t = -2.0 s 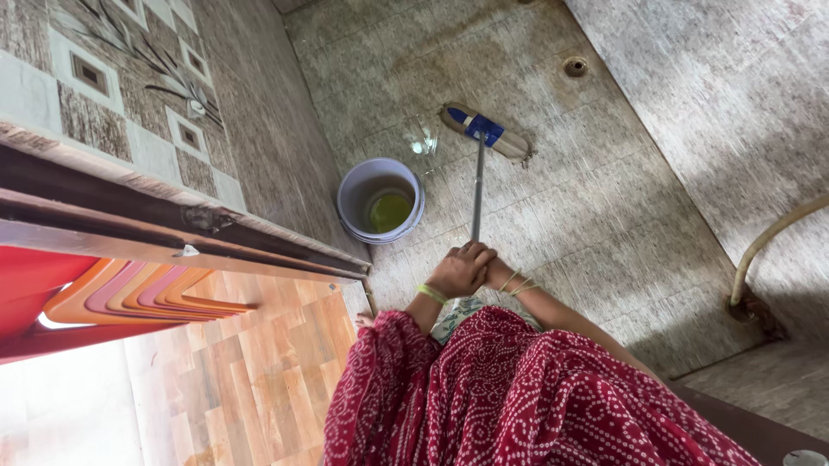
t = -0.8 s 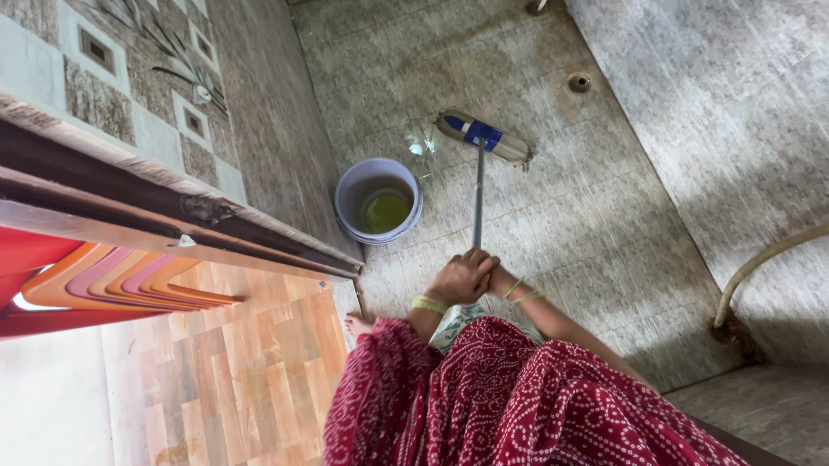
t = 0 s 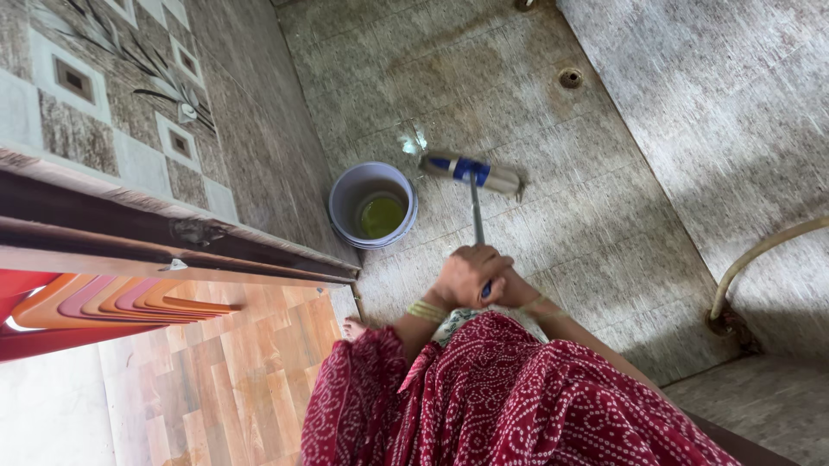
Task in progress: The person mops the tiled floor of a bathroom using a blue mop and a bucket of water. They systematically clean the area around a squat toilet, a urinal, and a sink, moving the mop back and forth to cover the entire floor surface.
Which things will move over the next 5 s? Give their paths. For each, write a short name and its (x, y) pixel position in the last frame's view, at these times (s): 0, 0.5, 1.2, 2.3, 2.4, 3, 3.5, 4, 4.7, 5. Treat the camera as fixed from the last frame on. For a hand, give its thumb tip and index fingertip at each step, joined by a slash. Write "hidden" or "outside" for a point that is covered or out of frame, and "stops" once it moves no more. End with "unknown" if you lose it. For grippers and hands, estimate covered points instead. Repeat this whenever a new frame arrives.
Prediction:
blue flat mop with grey handle: (475, 203) (476, 182) (480, 200) (466, 184) (465, 172) (445, 190) (453, 157) (467, 114) (484, 94) (487, 74)
left hand: (502, 276)/(508, 260) (489, 288)/(497, 271) (518, 272)/(518, 256) (493, 250)/(498, 236) (485, 242)/(491, 226) (478, 257)/(484, 243) (483, 219)/(489, 208) (481, 198)/(488, 183) (512, 145)/(518, 134) (502, 160)/(507, 144)
right hand: (473, 281)/(470, 274) (464, 291)/(461, 281) (480, 272)/(480, 267) (466, 265)/(465, 256) (470, 253)/(466, 241) (458, 268)/(459, 261) (466, 242)/(463, 231) (454, 208)/(457, 205) (483, 180)/(479, 173) (475, 179)/(474, 177)

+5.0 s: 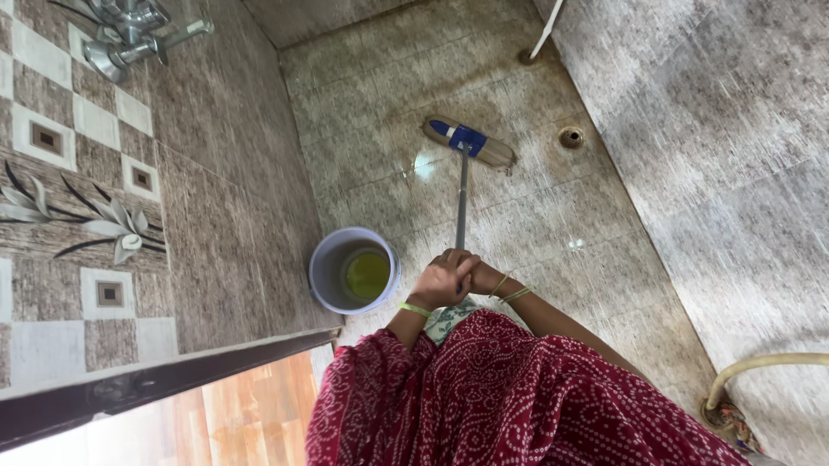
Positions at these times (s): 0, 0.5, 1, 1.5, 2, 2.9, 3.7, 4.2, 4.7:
blue flat mop with grey handle: (464, 176) (469, 211) (462, 129) (436, 131) (411, 114) (350, 109) (329, 66) (327, 52) (310, 17)
left hand: (472, 274)/(478, 256) (500, 283)/(504, 264) (488, 212)/(491, 196) (443, 193)/(452, 181) (449, 158)/(450, 147) (398, 135)/(399, 117) (379, 123)/(378, 109) (351, 61)/(350, 49) (349, 70)/(346, 53)
right hand: (448, 278)/(447, 275) (462, 302)/(451, 275) (468, 227)/(464, 218) (421, 226)/(419, 222) (445, 195)/(443, 193) (394, 181)/(390, 177) (380, 160)/(367, 153) (383, 148)/(369, 141) (362, 120)/(346, 112)

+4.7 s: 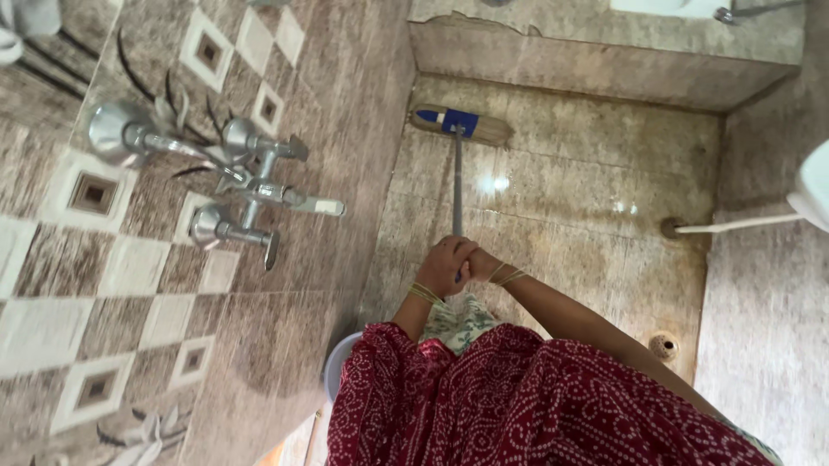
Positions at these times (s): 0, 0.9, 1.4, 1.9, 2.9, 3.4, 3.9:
blue flat mop with grey handle: (459, 162) (446, 115) (453, 121) (494, 147) (535, 195) (571, 174) (556, 171)
left hand: (466, 266)/(474, 247) (449, 193)/(457, 175) (457, 219)/(467, 198) (497, 219)/(514, 202) (543, 281)/(554, 264) (560, 279)/(579, 266) (503, 263)/(527, 252)
right hand: (454, 279)/(443, 260) (435, 206)/(435, 201) (446, 228)/(448, 230) (485, 241)/(487, 238) (520, 298)/(520, 295) (532, 277)/(536, 266) (493, 263)/(496, 253)

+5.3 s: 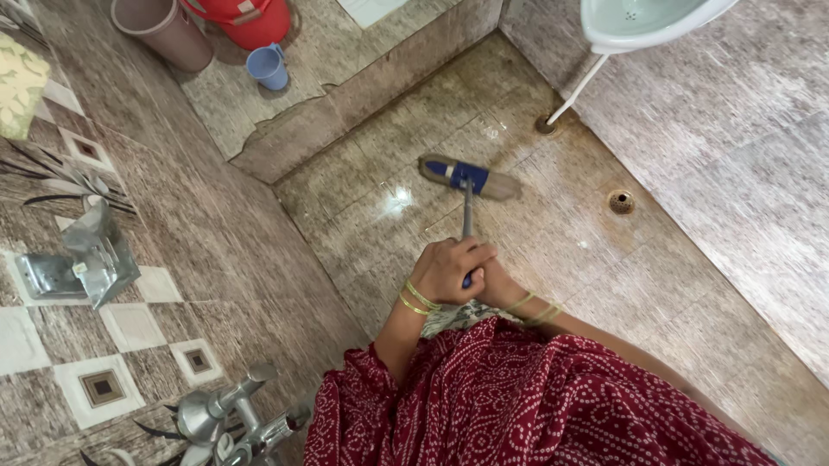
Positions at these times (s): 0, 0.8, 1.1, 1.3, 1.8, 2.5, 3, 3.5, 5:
blue flat mop with grey handle: (468, 205) (479, 118) (475, 99) (463, 88) (439, 84) (423, 56) (368, 59) (423, 35) outside
left hand: (475, 273)/(490, 251) (466, 206)/(478, 186) (449, 184)/(460, 172) (435, 152)/(451, 139) (412, 123)/(426, 114) (350, 117)/(368, 106) (314, 102)/(330, 92) (366, 97)/(382, 82) (346, 24)/(366, 19)
right hand: (459, 277)/(458, 264) (452, 218)/(453, 207) (435, 195)/(437, 185) (424, 166)/(424, 160) (400, 158)/(401, 155) (350, 143)/(357, 129) (318, 141)/(323, 133) (370, 129)/(371, 117) (345, 58)/(353, 49)

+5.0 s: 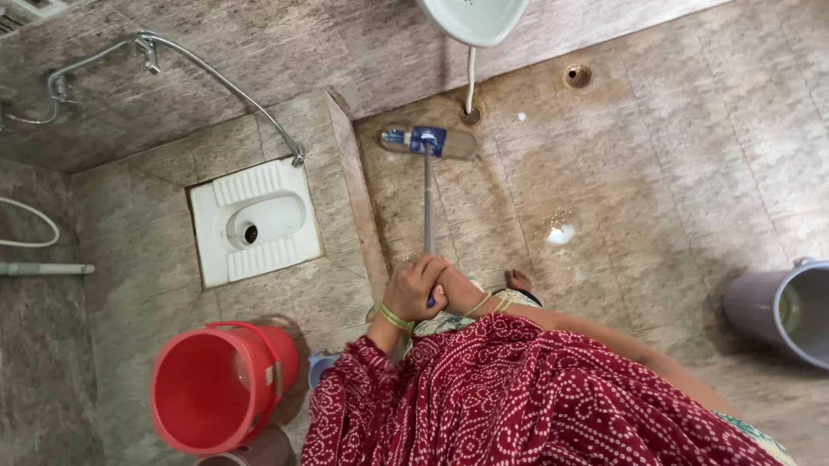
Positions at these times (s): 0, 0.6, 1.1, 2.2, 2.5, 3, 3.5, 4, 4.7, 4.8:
blue flat mop with grey handle: (429, 180) (432, 178) (438, 182) (523, 163) (575, 196) (590, 168) (612, 155) (643, 145) (680, 84) (699, 85)
left hand: (438, 286)/(443, 262) (434, 278)/(440, 261) (446, 295)/(452, 274) (546, 286)/(552, 260) (648, 306)/(648, 274) (658, 260)/(656, 245) (666, 267)/(671, 237) (707, 239)/(715, 211) (770, 182)/(767, 156) (817, 174)/(809, 147)
right hand: (427, 296)/(419, 282) (419, 289)/(418, 271) (435, 297)/(435, 290) (522, 281)/(520, 274) (610, 299)/(607, 300) (610, 264)/(607, 262) (618, 267)/(610, 253) (641, 252)/(640, 252) (708, 209)/(703, 202) (736, 211)/(731, 210)

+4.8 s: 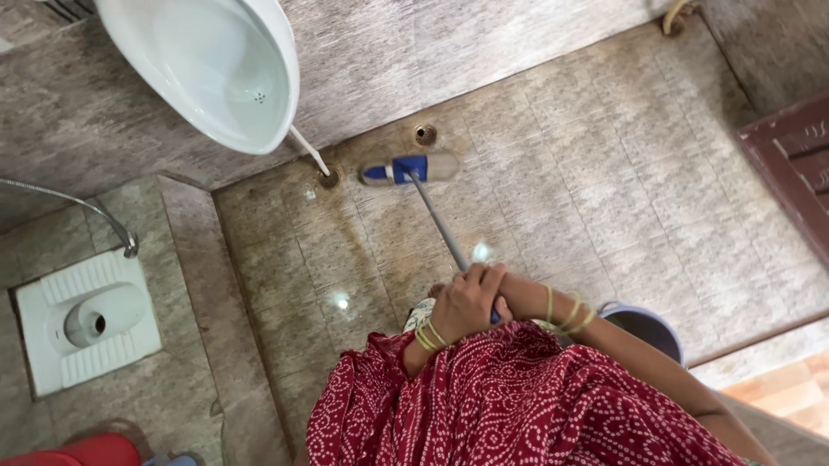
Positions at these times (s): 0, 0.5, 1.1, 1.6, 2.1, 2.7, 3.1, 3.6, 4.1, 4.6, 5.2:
blue flat mop with grey handle: (426, 199) (463, 192) (483, 170) (551, 197) (530, 144) (620, 191) (588, 119) (626, 75) (717, 77) (709, 36) (798, 52)
left hand: (500, 292)/(498, 264) (533, 270)/(530, 241) (573, 254)/(568, 224) (650, 279)/(646, 247) (582, 246)/(582, 217) (718, 268)/(717, 238) (643, 217)/(647, 193) (715, 155)/(714, 123) outside (806, 92)/(813, 63) outside
right hand: (482, 305)/(483, 303) (505, 281)/(508, 282) (539, 261)/(536, 257) (605, 297)/(601, 291) (548, 249)/(539, 244) (670, 289)/(661, 289) (601, 233)/(590, 231) (654, 194)/(645, 190) (768, 193)/(761, 195) (718, 146)/(706, 134) (818, 149)/(807, 144)

